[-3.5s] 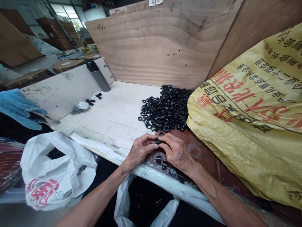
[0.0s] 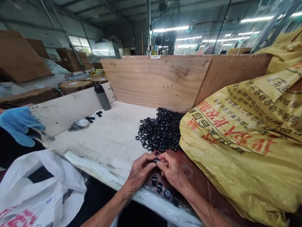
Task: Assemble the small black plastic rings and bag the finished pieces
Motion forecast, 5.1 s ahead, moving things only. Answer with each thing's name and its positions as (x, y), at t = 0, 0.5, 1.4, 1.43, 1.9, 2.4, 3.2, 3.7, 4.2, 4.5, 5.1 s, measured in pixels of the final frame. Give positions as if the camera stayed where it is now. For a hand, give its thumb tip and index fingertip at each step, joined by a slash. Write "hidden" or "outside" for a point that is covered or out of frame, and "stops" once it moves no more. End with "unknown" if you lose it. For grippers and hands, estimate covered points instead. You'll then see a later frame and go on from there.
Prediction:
bunch of assembled black plastic rings: (164, 190) (164, 190) (164, 190) (164, 190) (164, 190) (164, 190) (150, 194) hidden hidden hidden hidden
black plastic ring piece: (156, 160) (178, 189) hidden hidden hidden hidden hidden hidden hidden hidden hidden
black plastic ring piece: hidden hidden hidden hidden hidden hidden hidden (138, 169) (157, 163) (154, 160) (156, 159)
left hand: (155, 163)/(156, 160) (157, 161)/(155, 159) (154, 161)/(154, 159) (154, 162)/(154, 159) (156, 165)/(155, 162) (156, 169)/(157, 165) (140, 185)/(144, 181) (137, 175)/(142, 168) (153, 167)/(158, 158) (153, 164)/(156, 157) (156, 164)/(156, 156)
right hand: (159, 161)/(158, 162) (176, 155)/(175, 153) (168, 160)/(165, 149) (169, 162)/(166, 151) (167, 160)/(168, 158) (169, 168)/(168, 169) (137, 197)/(143, 183) (156, 184)/(156, 179) (163, 164)/(159, 161) (164, 160)/(164, 154) (159, 161)/(160, 164)

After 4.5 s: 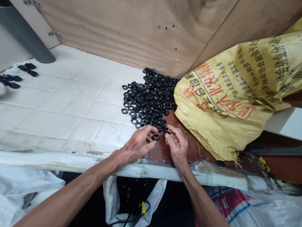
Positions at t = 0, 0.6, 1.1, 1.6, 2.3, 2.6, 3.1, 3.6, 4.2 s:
left hand: (155, 141)/(158, 134) (159, 141)/(158, 132) (157, 141)/(160, 136) (158, 140)/(161, 137) (157, 140)/(160, 137) (156, 139)/(159, 135) (156, 138)/(159, 134) (156, 141)/(159, 139) (155, 144)/(158, 143)
right hand: (167, 136)/(166, 129) (163, 139)/(164, 141) (161, 139)/(162, 136) (161, 137)/(162, 136) (161, 139)/(160, 135) (161, 137)/(160, 143) (160, 141)/(161, 142) (160, 140)/(159, 141) (159, 141)/(158, 142)

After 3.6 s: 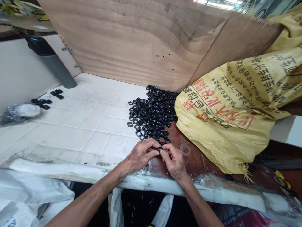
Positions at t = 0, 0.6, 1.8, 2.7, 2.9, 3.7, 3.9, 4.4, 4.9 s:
black plastic ring piece: (159, 149) (158, 152) (152, 170) stops
black plastic ring piece: hidden hidden (164, 148) (161, 145) (158, 145) (159, 146) stops
left hand: (159, 151)/(161, 150) (158, 155)/(161, 154) (143, 139)/(143, 135) (150, 144)/(153, 137) (157, 148)/(157, 143) (159, 150)/(160, 145) (158, 151)/(158, 146) stops
right hand: (162, 151)/(161, 152) (162, 152)/(161, 153) (162, 148)/(163, 147) (162, 148)/(160, 143) (161, 149)/(161, 144) (162, 150)/(161, 147) (162, 151)/(160, 148) (163, 150)/(159, 147) (163, 147)/(161, 153)

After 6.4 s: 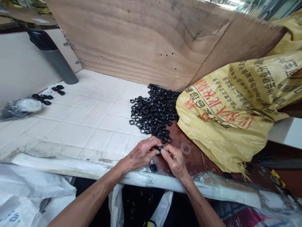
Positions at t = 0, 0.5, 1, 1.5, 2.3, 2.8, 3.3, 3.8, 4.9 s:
black plastic ring piece: (160, 148) (164, 167) stops
left hand: (158, 151)/(162, 150) (159, 150)/(158, 149) (158, 149)/(161, 146) (154, 149)/(158, 144) (160, 148)/(161, 142) (159, 148)/(163, 141) (159, 149)/(163, 144) stops
right hand: (164, 150)/(164, 156) (168, 145)/(169, 142) (165, 145)/(163, 140) (164, 148)/(160, 140) (164, 148)/(162, 144) (165, 147)/(162, 143) (164, 148)/(163, 145) (164, 148)/(160, 145) (163, 149)/(161, 147)

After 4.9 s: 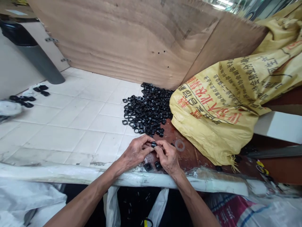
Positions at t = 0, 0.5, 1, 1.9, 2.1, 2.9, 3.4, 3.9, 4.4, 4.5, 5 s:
black plastic ring piece: (154, 144) (148, 153) (147, 159) stops
black plastic ring piece: hidden (173, 146) (155, 143) (151, 136) (152, 136) (148, 139) (149, 136) stops
left hand: (152, 148)/(156, 144) (157, 155)/(153, 161) (147, 139)/(148, 135) (144, 138)/(146, 137) (145, 143)/(148, 139) (146, 143)/(148, 135) (149, 138)/(147, 134) (150, 139)/(149, 135) (149, 139)/(151, 135) (149, 138)/(151, 134) (150, 138)/(148, 133)
right hand: (157, 147)/(155, 146) (173, 149)/(173, 141) (153, 144)/(152, 144) (152, 138)/(149, 133) (153, 138)/(151, 135) (152, 140)/(150, 136) (152, 138)/(150, 135) (152, 138)/(152, 133) (152, 136)/(150, 137) (151, 136)/(150, 136) (152, 137)/(151, 133)

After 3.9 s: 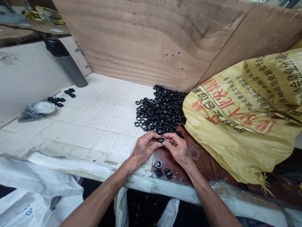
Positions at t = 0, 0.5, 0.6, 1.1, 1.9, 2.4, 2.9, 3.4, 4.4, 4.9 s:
black plastic ring piece: (161, 140) (161, 141) (161, 140) (161, 139) (160, 138) (160, 138) (160, 138) (161, 146) (177, 170) (177, 170)
black plastic ring piece: hidden hidden hidden hidden hidden hidden hidden hidden (149, 133) (152, 139)
left hand: (162, 143)/(161, 139) (161, 143)/(163, 139) (161, 142)/(163, 138) (162, 143)/(160, 136) (162, 142)/(160, 137) (162, 141)/(160, 137) (162, 142)/(161, 138) (164, 151)/(164, 148) (150, 135)/(149, 129) (154, 139)/(154, 138)
right hand: (164, 142)/(163, 137) (164, 141)/(162, 141) (163, 140)/(162, 140) (164, 142)/(163, 137) (165, 140)/(164, 145) (165, 141)/(165, 145) (165, 140)/(163, 141) (169, 144)/(171, 147) (160, 140)/(160, 141) (165, 141)/(161, 139)

